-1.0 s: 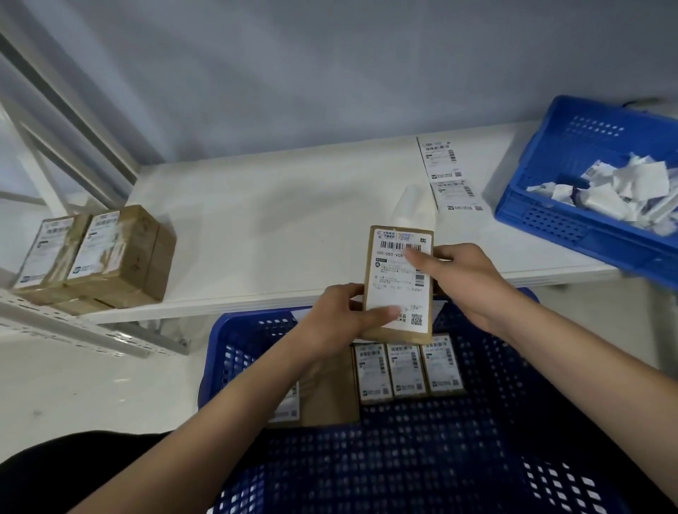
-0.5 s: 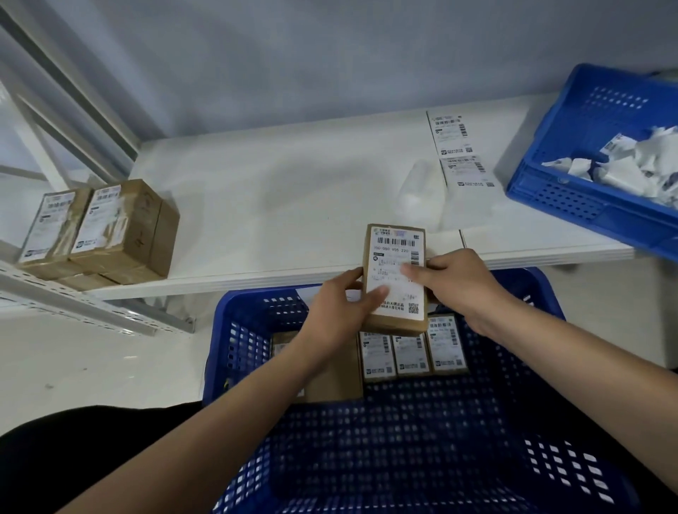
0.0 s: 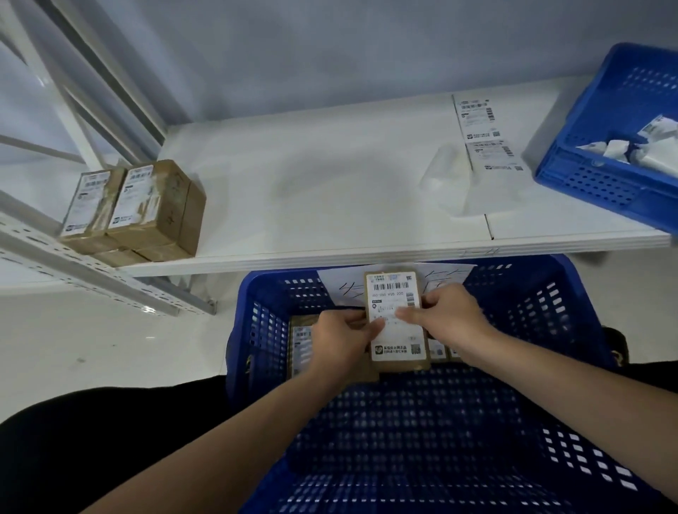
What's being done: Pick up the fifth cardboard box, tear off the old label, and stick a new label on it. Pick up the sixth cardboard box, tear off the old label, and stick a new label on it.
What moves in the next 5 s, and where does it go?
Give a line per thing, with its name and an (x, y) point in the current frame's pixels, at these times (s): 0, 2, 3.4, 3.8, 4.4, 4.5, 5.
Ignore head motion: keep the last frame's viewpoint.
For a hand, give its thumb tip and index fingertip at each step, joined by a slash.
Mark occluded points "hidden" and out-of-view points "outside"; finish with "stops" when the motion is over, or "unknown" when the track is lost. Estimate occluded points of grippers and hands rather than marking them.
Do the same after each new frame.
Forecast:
small cardboard box with clean label: (396, 319) (321, 427) (313, 399) stops
taped cardboard box with label residue: (148, 207) (148, 207) (148, 207) (147, 200) (137, 180) (139, 179) (320, 188)
old white shipping label: (132, 195) (132, 195) (132, 195) (132, 195) (125, 178) (126, 177) (310, 184)
left hand: (379, 323)/(375, 315) (305, 385)/(309, 382) (92, 236)/(89, 215) (85, 241)/(97, 216) (98, 228)/(104, 219) (98, 212)/(108, 213) (306, 194)/(298, 190)
right hand: (396, 311)/(404, 311) (331, 387)/(328, 394) (108, 230)/(122, 200) (108, 236)/(130, 203) (102, 218)/(127, 180) (112, 224)/(129, 175) (299, 247)/(310, 184)

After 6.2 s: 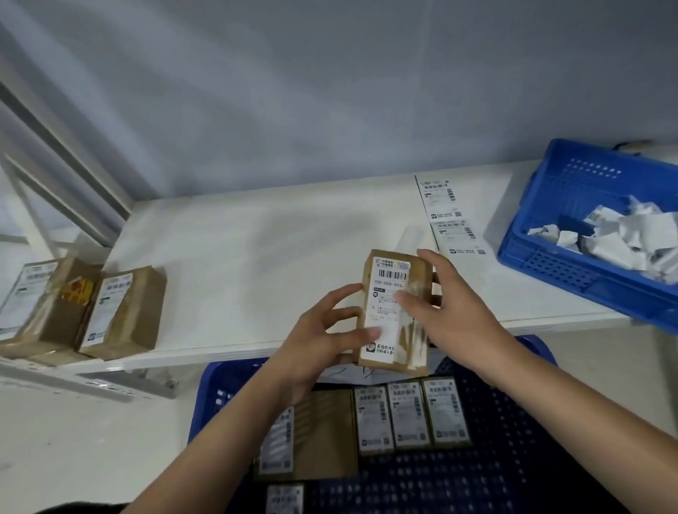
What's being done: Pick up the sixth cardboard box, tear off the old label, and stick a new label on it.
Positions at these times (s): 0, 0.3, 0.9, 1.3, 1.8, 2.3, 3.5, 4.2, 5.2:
taped cardboard box with label residue: (396, 312) (398, 319) (385, 336) (386, 337) (382, 343) (375, 348) (370, 350) (376, 353) (393, 337)
old white shipping label: (386, 309) (386, 316) (371, 339) (380, 339) (379, 346) (374, 351) (374, 353) (370, 355) (391, 341)
left hand: (383, 334)/(368, 285) (381, 339)/(372, 286) (364, 312)/(352, 271) (368, 316)/(352, 281) (372, 324)/(355, 283) (371, 319)/(353, 283) (373, 319)/(355, 283) (364, 315)/(353, 286) (376, 316)/(359, 277)
right hand: (396, 288)/(414, 244) (404, 282)/(411, 259) (385, 301)/(385, 268) (391, 289)/(391, 277) (390, 295)/(390, 292) (391, 300)/(390, 302) (388, 302)/(387, 303) (398, 314)/(393, 315) (391, 290)/(388, 287)

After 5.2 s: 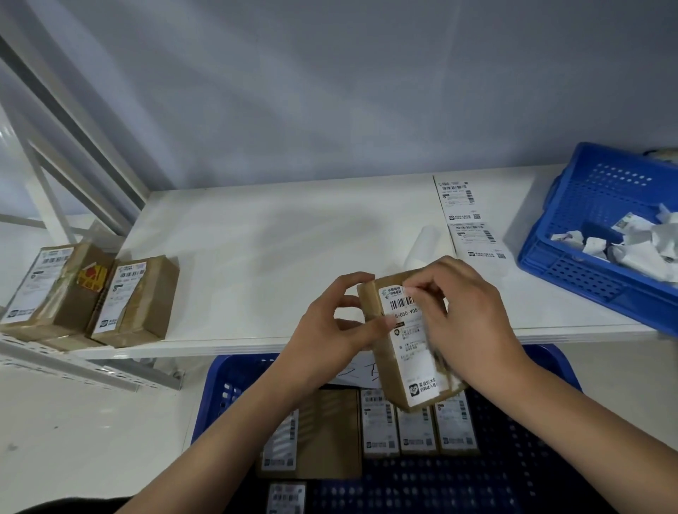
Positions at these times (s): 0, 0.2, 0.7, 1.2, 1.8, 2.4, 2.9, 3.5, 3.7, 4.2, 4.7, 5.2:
taped cardboard box with label residue: (411, 339) (400, 321) (375, 319) (375, 318) (379, 314) (370, 324) (377, 321) (377, 321) (378, 318) (379, 315) (382, 311) (361, 300)
old white shipping label: (409, 343) (416, 332) (381, 296) (396, 312) (403, 306) (390, 310) (405, 305) (407, 303) (410, 301) (409, 294) (420, 290) (395, 292)
left hand: (395, 316)/(377, 275) (388, 346)/(376, 269) (393, 349)/(363, 264) (389, 352)/(373, 271) (395, 352)/(390, 280) (386, 359)/(362, 288) (378, 356)/(347, 293) (378, 356)/(347, 293) (380, 351)/(347, 289) (380, 342)/(340, 287) (378, 340)/(342, 283) (359, 327)/(332, 271)
right hand: (411, 290)/(408, 287) (409, 293)/(405, 292) (389, 303)/(378, 280) (393, 308)/(391, 328) (406, 299)/(411, 325) (402, 300)/(408, 325) (420, 286)/(427, 306) (427, 286)/(432, 306) (429, 284)/(437, 304) (430, 280)/(437, 295) (446, 273)/(467, 288) (413, 284)/(412, 286)

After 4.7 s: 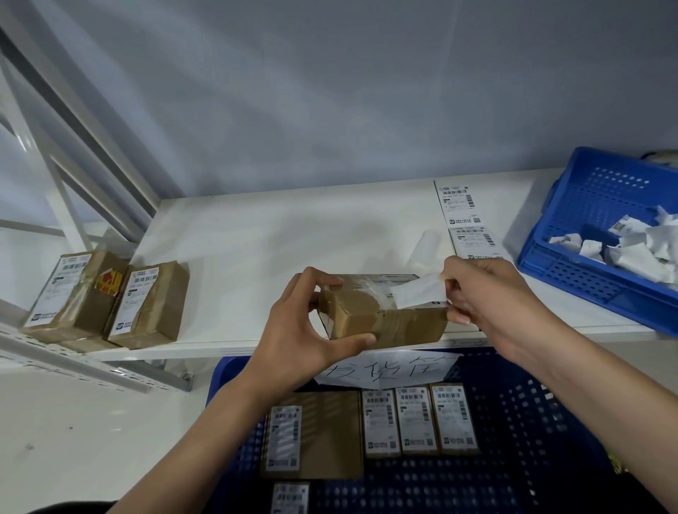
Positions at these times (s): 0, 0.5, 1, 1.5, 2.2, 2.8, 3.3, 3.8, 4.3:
taped cardboard box with label residue: (382, 312) (363, 302) (404, 327) (392, 443) (401, 299) (403, 312) (397, 318) (388, 333) (385, 325)
old white shipping label: (418, 291) (395, 294) (434, 339) (416, 327) (393, 311) (398, 336) (402, 340) (396, 354) (394, 344)
left hand: (378, 339)/(344, 286) (361, 328)/(335, 274) (378, 342)/(382, 277) (387, 325)/(409, 322) (390, 318)/(378, 294) (378, 290)/(384, 294) (381, 306)/(369, 298) (378, 318)/(360, 312) (372, 304)/(367, 312)
right hand: (443, 275)/(462, 290) (412, 286)/(411, 288) (430, 272)/(420, 271) (380, 333)/(363, 370) (415, 270)/(431, 264) (412, 308)/(411, 283) (421, 303)/(420, 282) (397, 335)/(388, 328) (400, 321)/(390, 323)

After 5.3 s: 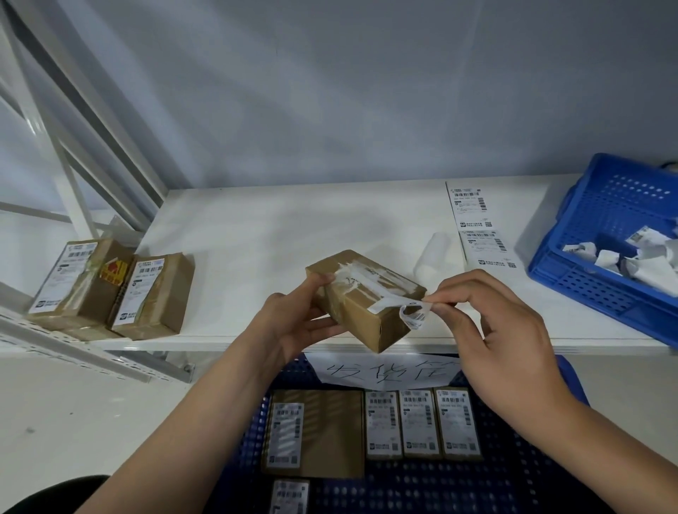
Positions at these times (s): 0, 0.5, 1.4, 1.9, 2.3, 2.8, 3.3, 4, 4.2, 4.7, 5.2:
taped cardboard box with label residue: (364, 299) (363, 302) (366, 319) (361, 311) (372, 309) (415, 276) (479, 275) (554, 252) (555, 249) (490, 239) (420, 269)
old white shipping label: (408, 311) (411, 304) (452, 280) (449, 284) (441, 286) (486, 257) (610, 234) hidden hidden hidden hidden
left hand: (339, 279)/(333, 299) (339, 285)/(333, 304) (343, 295)/(333, 298) (351, 325)/(334, 314) (368, 332)/(349, 318) (407, 303)/(392, 291) (479, 306)/(453, 297) (558, 278)/(530, 268) (557, 276)/(528, 265) (489, 268)/(465, 258) (421, 282)/(399, 274)
right hand: (439, 307)/(427, 305) (439, 302)/(431, 300) (465, 283)/(461, 279) (458, 286)/(468, 268) (450, 286)/(449, 283) (507, 256)/(498, 253) (636, 241)/(636, 236) outside outside outside (434, 253)/(439, 252)

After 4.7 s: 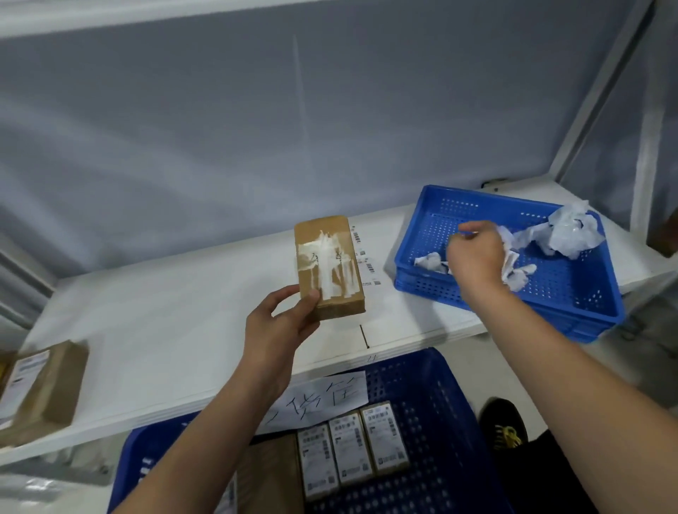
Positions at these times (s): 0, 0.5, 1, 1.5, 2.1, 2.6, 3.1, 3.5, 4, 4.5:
taped cardboard box with label residue: (329, 267) (296, 302) (281, 329) (269, 336) (263, 335) stops
left hand: (316, 291)/(307, 286) (282, 314)/(272, 310) (265, 330)/(259, 340) (251, 335)/(241, 342) (266, 310)/(259, 297) (354, 279)/(341, 283) (363, 289)/(358, 288) (362, 286)/(358, 283) (360, 280)/(357, 274) (359, 279)/(356, 273)
right hand: (461, 238)/(463, 227) (296, 287)/(305, 285) (280, 316)/(282, 314) (269, 324)/(275, 316) (350, 267)/(342, 266) (377, 262)/(365, 259) (376, 272)/(364, 267) (364, 279)/(360, 272) (362, 275)/(359, 270) (356, 271)/(357, 270)

